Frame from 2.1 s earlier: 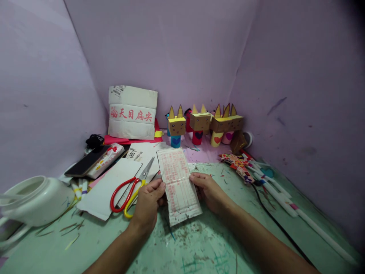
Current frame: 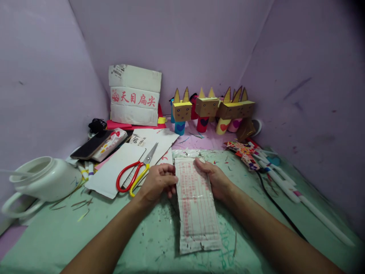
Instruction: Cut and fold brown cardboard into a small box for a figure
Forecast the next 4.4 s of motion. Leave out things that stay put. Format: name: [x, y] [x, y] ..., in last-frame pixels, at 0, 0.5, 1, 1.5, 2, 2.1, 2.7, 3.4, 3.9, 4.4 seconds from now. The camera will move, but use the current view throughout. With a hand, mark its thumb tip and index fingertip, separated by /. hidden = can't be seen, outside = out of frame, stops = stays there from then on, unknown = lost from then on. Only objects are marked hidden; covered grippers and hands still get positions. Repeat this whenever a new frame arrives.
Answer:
cardboard piece, brown with a white printed side: [196, 202] [197, 191] [192, 169] [191, 164] [188, 166] [190, 169] [196, 179] [180, 162] [189, 158] [189, 163]
left hand: [181, 179]/[179, 177] [182, 179]/[177, 180] [185, 175]/[181, 180] [187, 178]/[183, 183] [185, 176]/[180, 180] [183, 174]/[177, 176] [188, 179]/[183, 182] [180, 171]/[175, 180] [189, 173]/[187, 180] [186, 177]/[182, 187]
right hand: [192, 160]/[186, 166] [200, 156]/[206, 146] [188, 181]/[185, 185] [188, 181]/[188, 187] [194, 174]/[192, 173] [194, 169]/[197, 155] [191, 171]/[192, 172] [194, 166]/[194, 158] [196, 174]/[187, 174] [195, 180]/[191, 184]

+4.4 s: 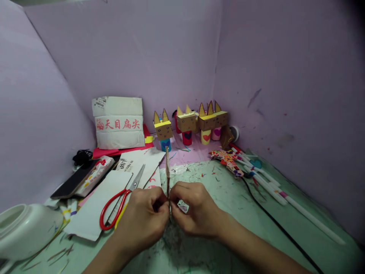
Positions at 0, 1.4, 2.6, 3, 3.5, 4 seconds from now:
cardboard piece, brown with a white printed side: [168, 186] [160, 185] [152, 187] [151, 191] [155, 189] [127, 185]
left hand: [166, 202]/[162, 216] [159, 203]/[155, 214] [156, 203]/[154, 231] [161, 200]/[160, 203] [155, 189]/[157, 189] [118, 175]/[114, 172]
right hand: [174, 205]/[171, 209] [167, 201]/[167, 204] [155, 215]/[167, 207] [160, 210]/[160, 214] [165, 193]/[168, 207] [206, 183]/[207, 180]

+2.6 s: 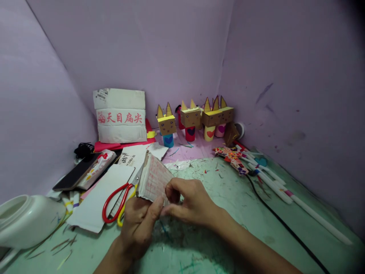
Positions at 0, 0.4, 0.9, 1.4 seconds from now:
cardboard piece, brown with a white printed side: [157, 181] [155, 185] [159, 184] [130, 178]
left hand: [160, 197]/[159, 226] [166, 195]/[164, 198] [159, 184]/[161, 184] [121, 168]/[117, 165]
right hand: [160, 210]/[172, 202] [164, 204]/[164, 209] [169, 188]/[172, 202] [211, 179]/[212, 176]

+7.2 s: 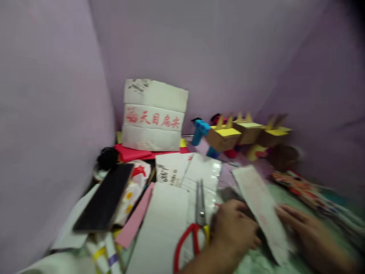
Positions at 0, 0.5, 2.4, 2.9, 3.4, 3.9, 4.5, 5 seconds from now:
cardboard piece, brown with a white printed side: [262, 212] [263, 211] [297, 249] [296, 252] [293, 252] [282, 234] [304, 243] [273, 199]
left hand: [256, 213]/[255, 217] [272, 220]/[264, 230] unknown
right hand: [274, 206]/[269, 205] [281, 204]/[277, 217] [315, 237]/[288, 234] [311, 239]/[289, 237] [310, 239]/[285, 235] [295, 221]/[275, 219] [315, 232]/[287, 222] outside

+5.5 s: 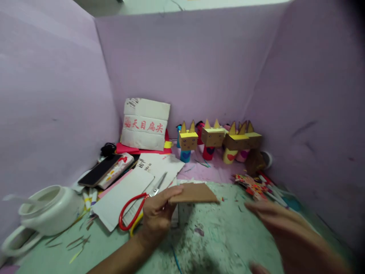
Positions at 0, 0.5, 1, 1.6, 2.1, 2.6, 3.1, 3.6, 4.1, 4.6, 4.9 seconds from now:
cardboard piece, brown with a white printed side: [193, 193] [207, 237] [204, 226] [207, 206] [204, 191] [212, 186] [237, 177] [251, 176] [245, 178] [244, 180] [244, 181]
scissors with red and yellow handles: [143, 205] [143, 205] [143, 205] [151, 201] [153, 199] [151, 198] [186, 205] [188, 211] [190, 212] [189, 214] [190, 216]
left hand: [179, 197]/[181, 190] [180, 225]/[185, 223] [189, 221]/[189, 207] [137, 206]/[143, 192] [138, 217]/[147, 199] [152, 201]/[145, 188] [192, 207]/[192, 186] [183, 222]/[188, 193] [186, 226]/[193, 196] [185, 222]/[193, 199] [188, 226]/[199, 210]
right hand: [243, 245]/[243, 212] [225, 252]/[215, 251] [221, 223]/[210, 203] [211, 205]/[207, 196] [206, 194]/[204, 182] [214, 188]/[215, 181] [245, 178]/[244, 169] [256, 179]/[255, 169] [249, 183]/[248, 170] [246, 186]/[247, 171] [246, 186]/[249, 171]

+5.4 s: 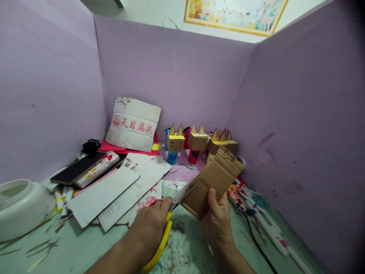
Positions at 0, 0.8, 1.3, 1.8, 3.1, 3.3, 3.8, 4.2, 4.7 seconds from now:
cardboard piece, brown with a white printed side: [211, 183] [205, 187] [207, 196] [205, 202] [196, 207] [198, 208] [199, 209] [192, 213] [191, 216]
scissors with red and yellow handles: [169, 213] [170, 210] [170, 213] [172, 214] [172, 212] [174, 212] [175, 213] [175, 208] [174, 212]
left hand: [163, 221]/[173, 207] [160, 218]/[172, 193] [167, 223]/[179, 208] [177, 223]/[179, 212] [175, 212]/[175, 213] [177, 213]/[176, 211] [173, 217]/[176, 216] [176, 214]/[177, 215] [175, 218]/[175, 217]
right hand: [213, 187]/[214, 176] [202, 192]/[207, 180] [211, 186]/[214, 173] [205, 194]/[204, 181] [197, 196]/[199, 182] [199, 198]/[202, 184] [199, 197]/[201, 185] [194, 200]/[197, 185] [193, 201]/[200, 186]

